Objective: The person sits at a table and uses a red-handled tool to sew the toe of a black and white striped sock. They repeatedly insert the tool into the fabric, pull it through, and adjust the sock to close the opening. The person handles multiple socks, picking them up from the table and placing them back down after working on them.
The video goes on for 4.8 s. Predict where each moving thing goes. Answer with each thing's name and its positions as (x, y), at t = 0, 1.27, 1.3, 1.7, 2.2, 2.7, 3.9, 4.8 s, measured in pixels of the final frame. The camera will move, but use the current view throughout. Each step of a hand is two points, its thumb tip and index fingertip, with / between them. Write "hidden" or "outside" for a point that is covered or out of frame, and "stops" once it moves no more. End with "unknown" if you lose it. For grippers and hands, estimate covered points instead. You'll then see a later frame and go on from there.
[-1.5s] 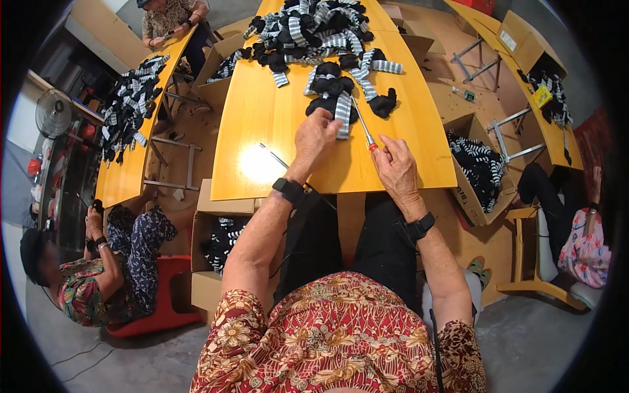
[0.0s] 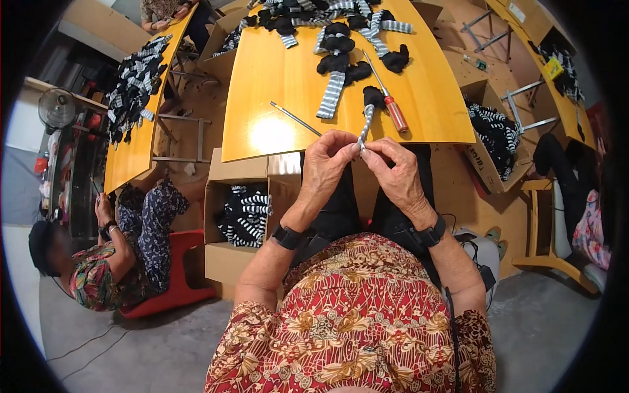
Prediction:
black and white striped sock: (370, 114) (370, 122) (373, 124) (373, 126) (371, 121) (374, 125) (373, 133) (361, 134)
left hand: (357, 145)/(356, 141) (359, 163)/(361, 158) (358, 159)/(360, 155) (359, 157)/(360, 156) (365, 154)/(365, 155) (360, 161)/(358, 162) (361, 155)/(361, 150) (352, 150)/(353, 151)
right hand: (367, 153)/(368, 149) (372, 162)/(375, 159) (370, 158)/(373, 155) (371, 160)/(372, 157) (377, 155)/(376, 155) (365, 165)/(373, 163) (373, 160)/(372, 164) (374, 151)/(373, 153)

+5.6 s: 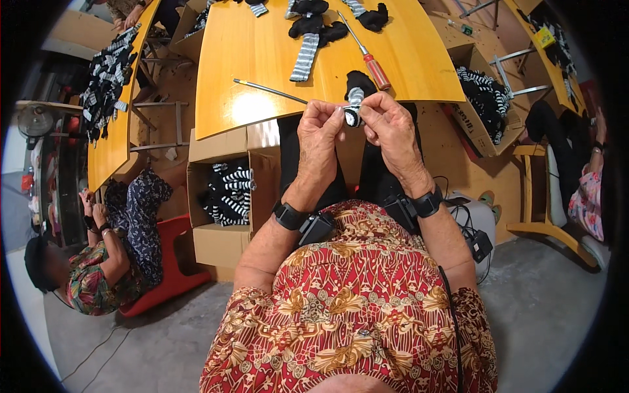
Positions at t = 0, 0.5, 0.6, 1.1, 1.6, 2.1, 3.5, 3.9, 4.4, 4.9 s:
black and white striped sock: (357, 97) (355, 111) (353, 111) (348, 123) (358, 121) (359, 124) (352, 107) (353, 116) (354, 115) (351, 108)
left hand: (342, 109)/(337, 110) (346, 114)/(347, 113) (344, 111)/(346, 112) (338, 109)/(340, 113) (354, 119)/(354, 113) (351, 123)/(361, 120) (342, 114)/(339, 110) (342, 118)/(346, 119) (348, 118)/(346, 116) (341, 114)/(342, 111)

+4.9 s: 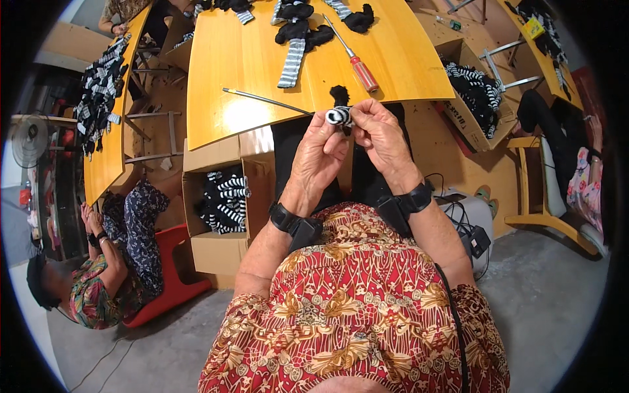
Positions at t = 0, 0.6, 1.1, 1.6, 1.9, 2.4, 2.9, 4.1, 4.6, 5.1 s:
black and white striped sock: (339, 112) (343, 121) (350, 119) (342, 123) (353, 118) (345, 127) (342, 120) (354, 121) (360, 120) (361, 127)
left hand: (329, 119)/(330, 116) (334, 121)/(331, 119) (340, 123)/(340, 121) (340, 127)/(332, 119) (342, 123)/(339, 120) (343, 123)/(338, 121) (342, 124)/(331, 117) (344, 123)/(333, 108) (351, 121)/(347, 105) (349, 120)/(358, 114)
right hand: (355, 110)/(356, 112) (351, 116)/(357, 119) (357, 107)/(359, 108) (356, 117)/(358, 119) (359, 109)/(360, 112) (357, 120)/(357, 122) (356, 113)/(358, 120) (362, 113)/(360, 115) (367, 110)/(365, 112) (366, 108)/(366, 111)

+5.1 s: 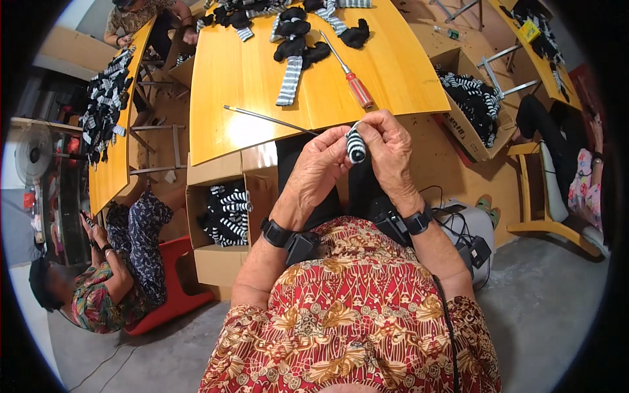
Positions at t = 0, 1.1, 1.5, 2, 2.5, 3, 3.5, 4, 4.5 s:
black and white striped sock: (356, 143) (341, 147) (333, 153) (343, 134) (346, 154) (349, 158) (354, 153) (342, 154) (356, 160)
left hand: (344, 137)/(353, 130) (330, 141)/(335, 139) (321, 150)/(321, 133) (333, 142)/(333, 127) (334, 144)/(336, 127) (338, 141)/(339, 128) (342, 141)/(337, 120) (341, 139)/(333, 135) (346, 144)/(339, 138)
right hand: (360, 124)/(361, 127) (340, 123)/(340, 127) (336, 141)/(334, 140) (338, 134)/(335, 122) (353, 141)/(339, 122) (355, 136)/(352, 130) (356, 128)/(354, 125) (353, 137)/(349, 134) (357, 135)/(354, 132)

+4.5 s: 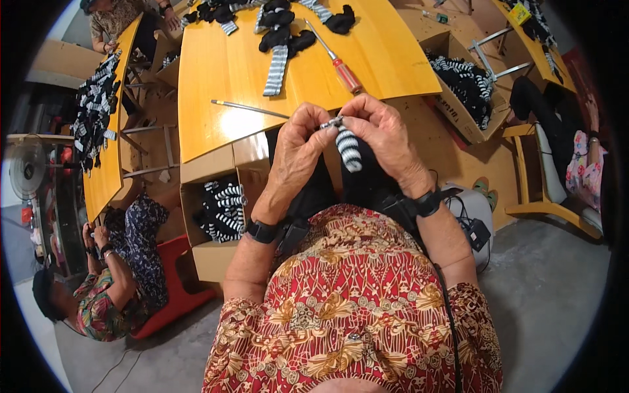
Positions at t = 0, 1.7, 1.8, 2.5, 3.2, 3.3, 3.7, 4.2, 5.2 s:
black and white striped sock: (347, 145) (332, 150) (334, 149) (354, 134) (358, 139) (370, 140) (365, 144) (399, 192) (296, 119)
left hand: (336, 130)/(329, 125) (333, 124)/(332, 121) (333, 124)/(332, 122) (342, 123)/(330, 101) (356, 117)/(357, 105) (356, 118)/(357, 108) (351, 124)/(354, 116) (392, 201)/(407, 154) (286, 93)/(299, 91)
right hand: (346, 120)/(343, 117) (343, 129)/(346, 124) (345, 127)/(347, 123) (350, 110)/(348, 109) (367, 112)/(364, 113) (372, 116)/(367, 112) (364, 122)/(361, 118) (378, 149)/(376, 145) (339, 122)/(339, 112)

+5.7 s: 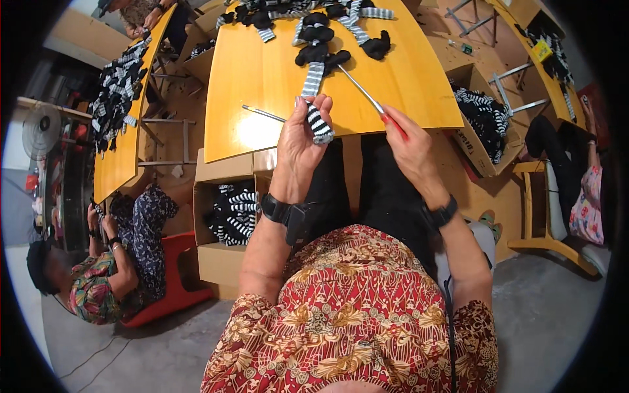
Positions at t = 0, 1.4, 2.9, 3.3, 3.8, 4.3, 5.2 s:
black and white striped sock: (317, 123) (320, 116) (351, 84) (345, 107) (373, 114) (322, 97) (346, 90)
red-handled screwdriver: (378, 108) (382, 174) (397, 148) (391, 157) (403, 169) (382, 163) (388, 150)
left hand: (296, 98)/(310, 99) (292, 97)/(309, 98) (366, 77)/(390, 78) (289, 63)/(324, 51) (340, 59)/(365, 48) (276, 63)/(310, 44) (324, 68)/(340, 54)
right hand: (390, 128)/(387, 109) (406, 205)/(403, 180) (410, 177)/(408, 153) (408, 187)/(405, 162) (406, 182)/(406, 157) (399, 190)/(399, 164) (392, 160)/(392, 135)

